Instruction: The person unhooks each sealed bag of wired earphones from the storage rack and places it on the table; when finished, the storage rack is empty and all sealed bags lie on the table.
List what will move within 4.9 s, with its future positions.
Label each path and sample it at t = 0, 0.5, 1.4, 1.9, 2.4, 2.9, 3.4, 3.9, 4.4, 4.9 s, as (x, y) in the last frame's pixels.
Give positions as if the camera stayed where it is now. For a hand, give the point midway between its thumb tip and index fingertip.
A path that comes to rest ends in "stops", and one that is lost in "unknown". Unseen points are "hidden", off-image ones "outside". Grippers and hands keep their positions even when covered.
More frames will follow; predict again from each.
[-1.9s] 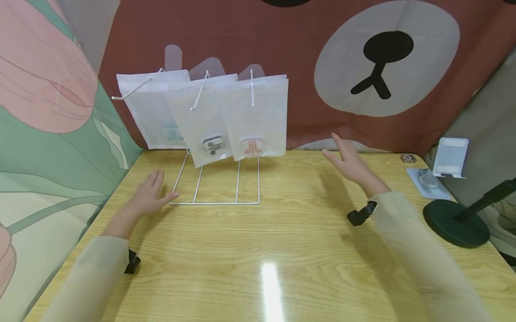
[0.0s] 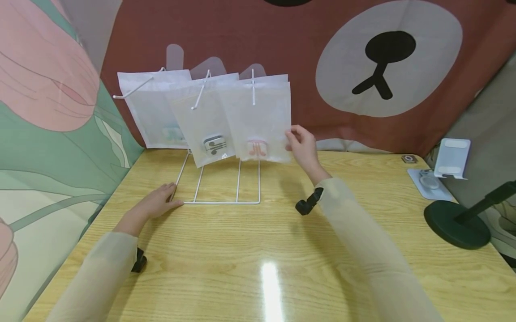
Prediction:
white sealed bag with pink earphones: (256, 123) (260, 130) (294, 133) (332, 138) (325, 159) (305, 174) (290, 181) stops
right hand: (288, 131) (293, 139) (329, 145) (357, 153) (349, 167) (330, 174) (314, 177) (313, 179) (320, 167) (302, 122)

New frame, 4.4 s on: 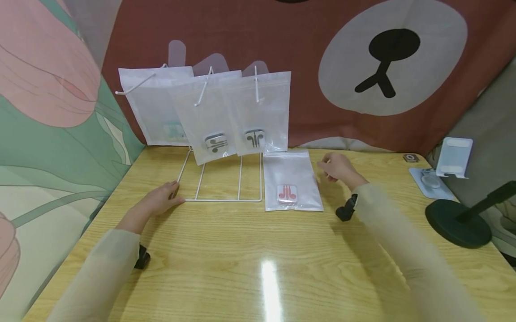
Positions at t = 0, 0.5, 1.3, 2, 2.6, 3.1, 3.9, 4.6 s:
white sealed bag with black earphones: (257, 113) (257, 113) (259, 115) (261, 116) (262, 119) (263, 124) (265, 135) (268, 143)
right hand: (322, 165) (305, 121) (288, 118) (287, 118) (289, 121) (292, 127) (296, 139) (300, 148)

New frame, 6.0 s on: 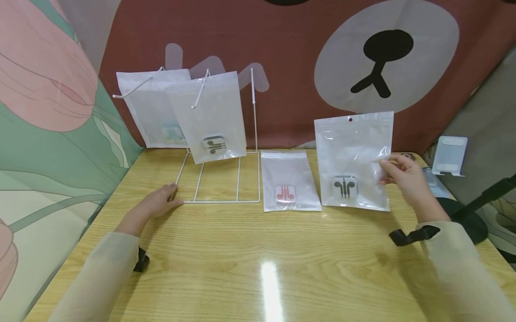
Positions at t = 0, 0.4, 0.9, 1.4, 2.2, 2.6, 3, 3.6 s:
white sealed bag with black earphones: (354, 162) (357, 165) (351, 174) (347, 178) (342, 177) stops
right hand: (382, 161) (384, 159) (375, 166) (371, 171) (371, 158) (347, 132) (297, 122) (247, 125)

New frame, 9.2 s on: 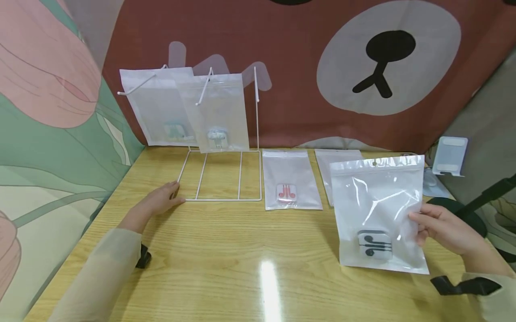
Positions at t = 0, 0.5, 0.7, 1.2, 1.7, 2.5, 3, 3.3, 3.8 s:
white sealed bag with black earphones: (379, 214) (406, 240) (406, 248) (405, 264) (405, 263) (393, 263) stops
right hand: (412, 218) (434, 233) unknown

